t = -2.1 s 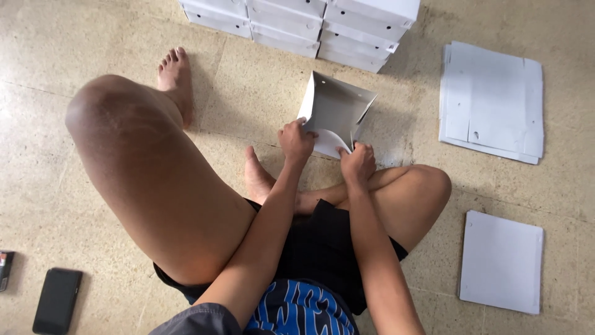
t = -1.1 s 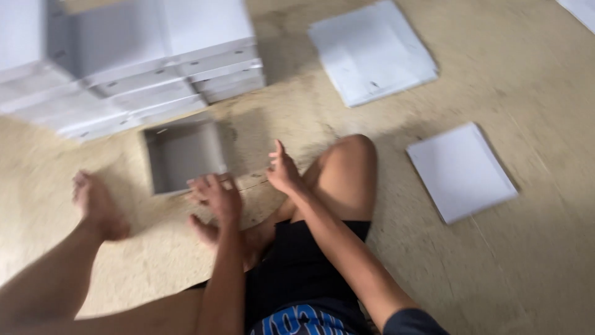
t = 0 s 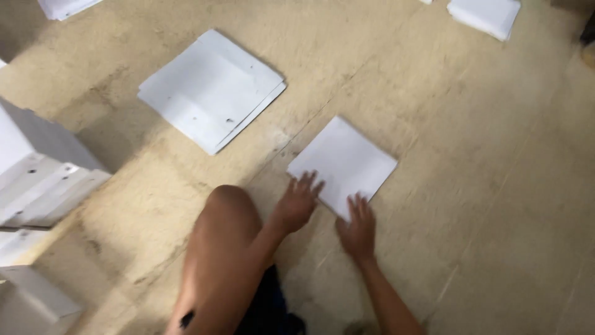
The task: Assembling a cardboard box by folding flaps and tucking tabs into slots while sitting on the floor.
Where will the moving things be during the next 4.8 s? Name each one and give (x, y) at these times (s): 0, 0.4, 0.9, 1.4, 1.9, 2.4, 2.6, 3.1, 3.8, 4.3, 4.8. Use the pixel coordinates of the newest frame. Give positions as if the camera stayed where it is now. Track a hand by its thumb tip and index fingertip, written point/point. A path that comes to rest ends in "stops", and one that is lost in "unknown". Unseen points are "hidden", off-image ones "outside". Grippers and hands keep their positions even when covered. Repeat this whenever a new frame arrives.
white foldable cardboard lid: (342, 166) (342, 166) (342, 166) (342, 166) (341, 153) (340, 152) (339, 150) (338, 149) (360, 120) (142, 176) (156, 210)
left hand: (311, 202)/(318, 182) (321, 193)/(333, 180) (325, 190)/(326, 188) (325, 190)/(325, 190) (328, 190)/(330, 190) (327, 192)/(334, 188) (325, 190)/(333, 185) (326, 185)/(339, 175) (332, 148)/(337, 126) (146, 214)/(135, 207) (125, 239)/(109, 242)
right hand: (337, 216)/(347, 196) (342, 202)/(343, 187) (344, 201)/(360, 181) (348, 199)/(345, 185) (351, 199)/(346, 185) (351, 198)/(347, 184) (350, 198)/(345, 183) (351, 198)/(349, 181) (346, 207)/(355, 190) (357, 207)/(368, 197) unknown

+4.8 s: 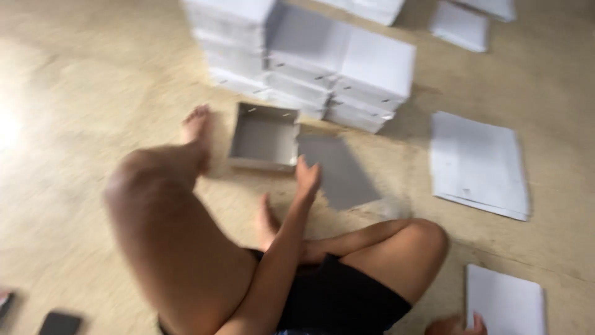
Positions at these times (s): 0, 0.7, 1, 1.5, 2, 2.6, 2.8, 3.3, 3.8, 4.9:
white foldable cardboard lid: (337, 171) (329, 198) (323, 192) (322, 189) (306, 183) (311, 179) (312, 178) (313, 173) (310, 172) (311, 178)
left hand: (316, 165)/(304, 157) (301, 181)/(302, 183) (307, 191)/(303, 175) (346, 217)/(345, 213) (331, 212)/(331, 201) (342, 220)/(342, 205) (338, 209)/(338, 202) (333, 200)/(333, 195) (335, 203)/(336, 201) (337, 210)/(338, 208)

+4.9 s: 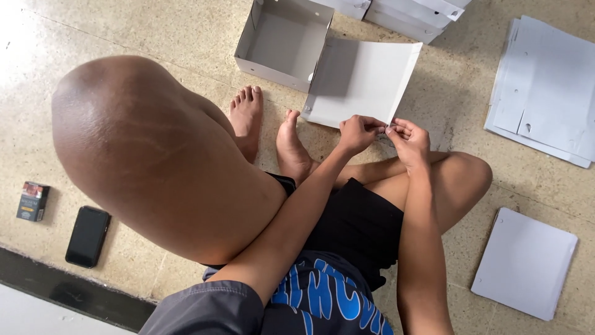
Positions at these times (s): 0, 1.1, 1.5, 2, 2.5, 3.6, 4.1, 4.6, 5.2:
white foldable cardboard lid: (361, 85) (356, 86) (356, 86) (355, 84) (354, 84) (344, 108) (342, 105) (347, 106) (347, 111)
left hand: (381, 130)/(383, 127) (381, 133)/(383, 124) (380, 131)/(384, 125) (378, 124)/(383, 119) (376, 127)/(381, 117) (416, 102)/(409, 79) (393, 99)/(398, 95) (399, 117)/(405, 115) (403, 115)/(405, 112)
right hand: (386, 130)/(394, 120) (387, 126)/(391, 119) (388, 127)/(393, 117) (386, 125)/(394, 114) (389, 122)/(393, 116) (376, 133)/(390, 112) (380, 127)/(390, 111) (390, 124)/(406, 107) (395, 120)/(409, 106)

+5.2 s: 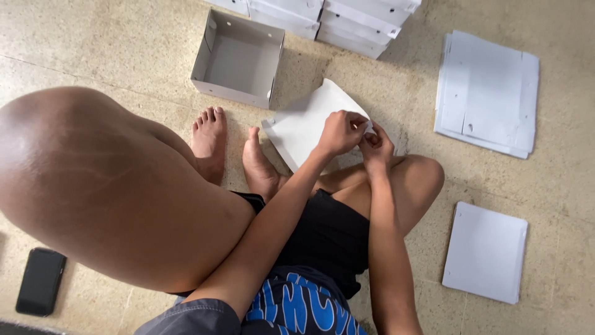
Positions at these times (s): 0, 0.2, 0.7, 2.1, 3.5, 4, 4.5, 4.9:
white foldable cardboard lid: (314, 128) (319, 126) (327, 113) (312, 144) (311, 137) (311, 136) (309, 137) (309, 144)
left hand: (364, 129)/(367, 126) (369, 128)/(371, 125) (374, 136)/(378, 131) (360, 139)/(362, 132) (362, 128)/(363, 128) (364, 128)/(365, 127) (359, 127)/(361, 125) (358, 127)/(360, 124)
right hand: (359, 134)/(370, 120) (366, 132)/(375, 121) (375, 134)/(385, 129) (370, 135)/(368, 135) (370, 133)/(372, 134) (368, 130)/(369, 129) (363, 132)/(365, 128) (362, 133)/(366, 124)

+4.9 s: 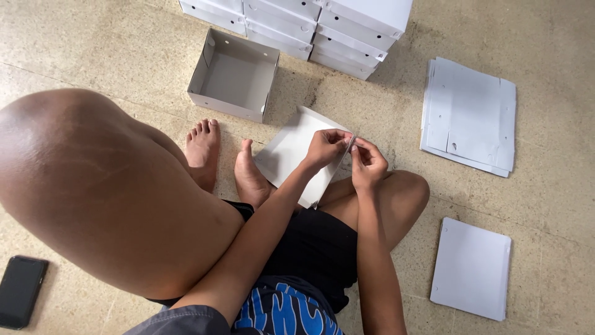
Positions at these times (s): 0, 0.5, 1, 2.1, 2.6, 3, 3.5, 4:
white foldable cardboard lid: (303, 156) (305, 158) (332, 115) (338, 149) (336, 156) (334, 161) stops
left hand: (350, 141)/(352, 138) (353, 144)/(352, 138) (355, 153)/(356, 153) (311, 97)/(314, 99) (315, 103)/(317, 103) (312, 108)/(311, 106) (312, 101)/(316, 104) (312, 99)/(320, 103)
right hand: (354, 147)/(358, 138) (352, 153)/(362, 140) (375, 149)/(371, 146) (380, 156)/(390, 137) (390, 145)/(393, 130) (391, 145)/(387, 132) (397, 144)/(390, 134) (397, 144)/(389, 134)

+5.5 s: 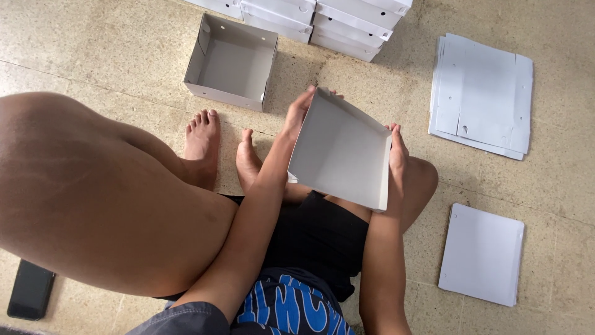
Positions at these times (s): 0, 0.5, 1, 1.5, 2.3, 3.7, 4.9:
white foldable cardboard lid: (342, 149) (354, 153) (354, 153) (354, 148) (351, 135) (323, 107) (321, 106)
left hand: (311, 86)/(328, 93) (316, 104)/(325, 104) (316, 104)/(326, 103) (321, 99)/(332, 99) (304, 75)/(296, 63) (353, 143)/(354, 138) (350, 137)/(354, 139)
right hand: (399, 129)/(393, 125) (406, 139)/(393, 133) (404, 137)/(391, 132) (409, 135)/(398, 131) (409, 127)/(402, 124) (361, 133)/(360, 141) (359, 134)/(357, 138)

